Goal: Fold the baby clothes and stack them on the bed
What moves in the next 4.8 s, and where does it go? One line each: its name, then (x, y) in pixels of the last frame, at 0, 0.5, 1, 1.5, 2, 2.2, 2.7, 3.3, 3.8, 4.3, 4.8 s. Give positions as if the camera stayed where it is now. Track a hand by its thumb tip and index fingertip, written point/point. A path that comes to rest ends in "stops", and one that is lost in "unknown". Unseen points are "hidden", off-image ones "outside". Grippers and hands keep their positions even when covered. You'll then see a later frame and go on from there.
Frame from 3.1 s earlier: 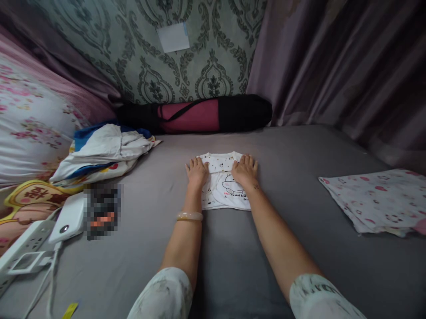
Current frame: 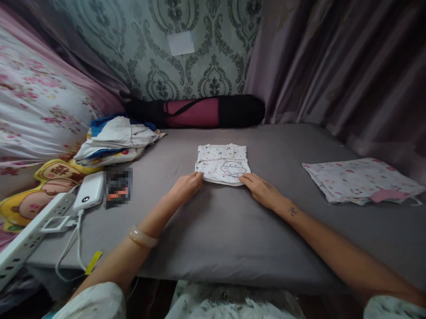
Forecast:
left hand: (201, 181)/(201, 183) (199, 184)/(202, 186) (198, 190)/(202, 191) (200, 159)/(204, 157) (202, 154)/(203, 153) (202, 153)/(202, 154) (201, 152)/(200, 155) (200, 151)/(198, 154) (212, 148)/(210, 147) (219, 157)/(217, 153) (218, 157)/(210, 152)
right hand: (251, 184)/(237, 181) (253, 183)/(240, 182) (260, 190)/(247, 194) (251, 159)/(243, 155) (246, 152)/(241, 151) (245, 153)/(244, 150) (245, 152)/(244, 151) (247, 152)/(246, 154) (232, 148)/(230, 143) (222, 160)/(219, 153) (226, 159)/(231, 151)

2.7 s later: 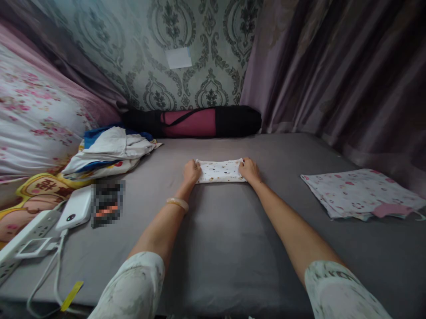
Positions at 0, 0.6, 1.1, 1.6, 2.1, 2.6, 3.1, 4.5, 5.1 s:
left hand: (197, 163)/(197, 166) (197, 163)/(194, 165) (208, 160)/(206, 158) (216, 169)/(214, 164) (214, 169)/(206, 163) (204, 169)/(196, 164) (207, 169)/(201, 164) (201, 170)/(202, 163) (188, 163)/(191, 158)
right hand: (242, 163)/(242, 162) (244, 163)/(243, 164) (229, 159)/(227, 154) (219, 172)/(216, 164) (223, 171)/(228, 162) (226, 169)/(231, 163) (230, 169)/(235, 163) (215, 174)/(215, 167) (207, 172)/(209, 164)

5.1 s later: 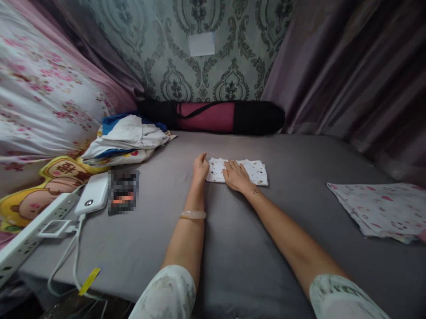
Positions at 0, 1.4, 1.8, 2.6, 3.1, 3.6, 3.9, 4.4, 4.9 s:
left hand: (204, 159)/(207, 153) (212, 155)/(215, 150) (230, 169)/(230, 163) (227, 165)/(222, 160) (222, 165)/(216, 159) (219, 164)/(217, 163) (215, 163)/(216, 163) (216, 164)/(218, 162) (219, 158)/(219, 155)
right hand: (224, 170)/(225, 162) (218, 164)/(219, 156) (233, 171)/(231, 163) (242, 167)/(245, 160) (249, 167)/(255, 161) (253, 164)/(253, 165) (260, 164)/(255, 164) (256, 164)/(255, 163) (259, 161)/(258, 156)

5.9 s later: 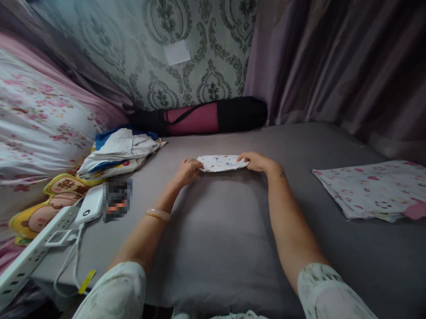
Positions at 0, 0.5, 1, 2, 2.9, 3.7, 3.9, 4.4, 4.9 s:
left hand: (196, 171)/(204, 170) (197, 170)/(205, 169) (219, 161)/(222, 156) (219, 163)/(210, 156) (211, 160)/(205, 154) (215, 162)/(209, 156) (215, 164)/(209, 158) (209, 158)/(207, 154) (199, 153)/(203, 155)
right hand: (249, 167)/(237, 162) (246, 164)/(237, 163) (222, 164)/(220, 156) (222, 164)/(230, 156) (229, 158)/(235, 150) (225, 161)/(229, 155) (226, 164)/(229, 157) (218, 165)/(219, 157) (213, 160)/(216, 154)

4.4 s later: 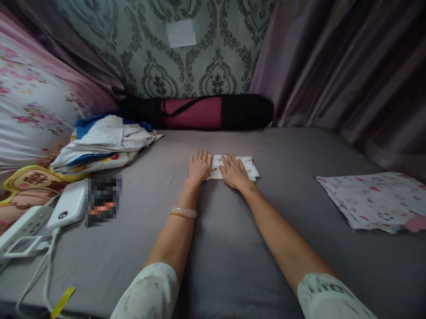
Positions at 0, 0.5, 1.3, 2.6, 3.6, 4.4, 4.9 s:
white baby top with small prints: (225, 167) (225, 167) (225, 167) (225, 167) (225, 167) (225, 168) (251, 168)
left hand: (212, 158)/(208, 152) (201, 151)/(204, 153) (190, 147)/(197, 151) (207, 157)/(202, 151) (209, 162)/(200, 155) unknown
right hand: (221, 166)/(222, 156) (216, 160)/(219, 153) (205, 160)/(210, 154) (223, 158)/(227, 150) (235, 164)/(242, 158) (246, 166)/(249, 169) (278, 169)/(280, 170)

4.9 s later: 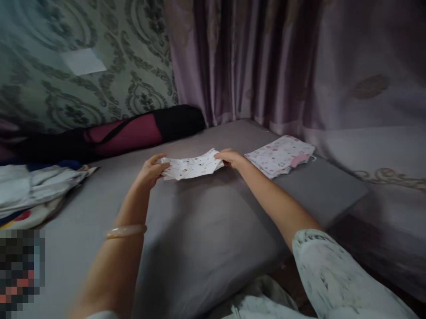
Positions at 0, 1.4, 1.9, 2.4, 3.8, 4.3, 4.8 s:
white baby top with small prints: (192, 166) (284, 150) (282, 154) (275, 156) hidden hidden hidden
plain white baby garment: (30, 183) (30, 183) (30, 183) (30, 183) (30, 183) (30, 183) outside
left hand: (171, 164)/(168, 156) (278, 159)/(269, 151) (280, 164)/(268, 155) (257, 171)/(253, 165) (149, 194)/(153, 194) outside outside
right hand: (215, 159)/(216, 158) (308, 136)/(305, 132) (309, 145)/(310, 143) (284, 141)/(287, 141) (184, 180)/(185, 172) (159, 194)/(161, 185) (157, 196)/(160, 186)

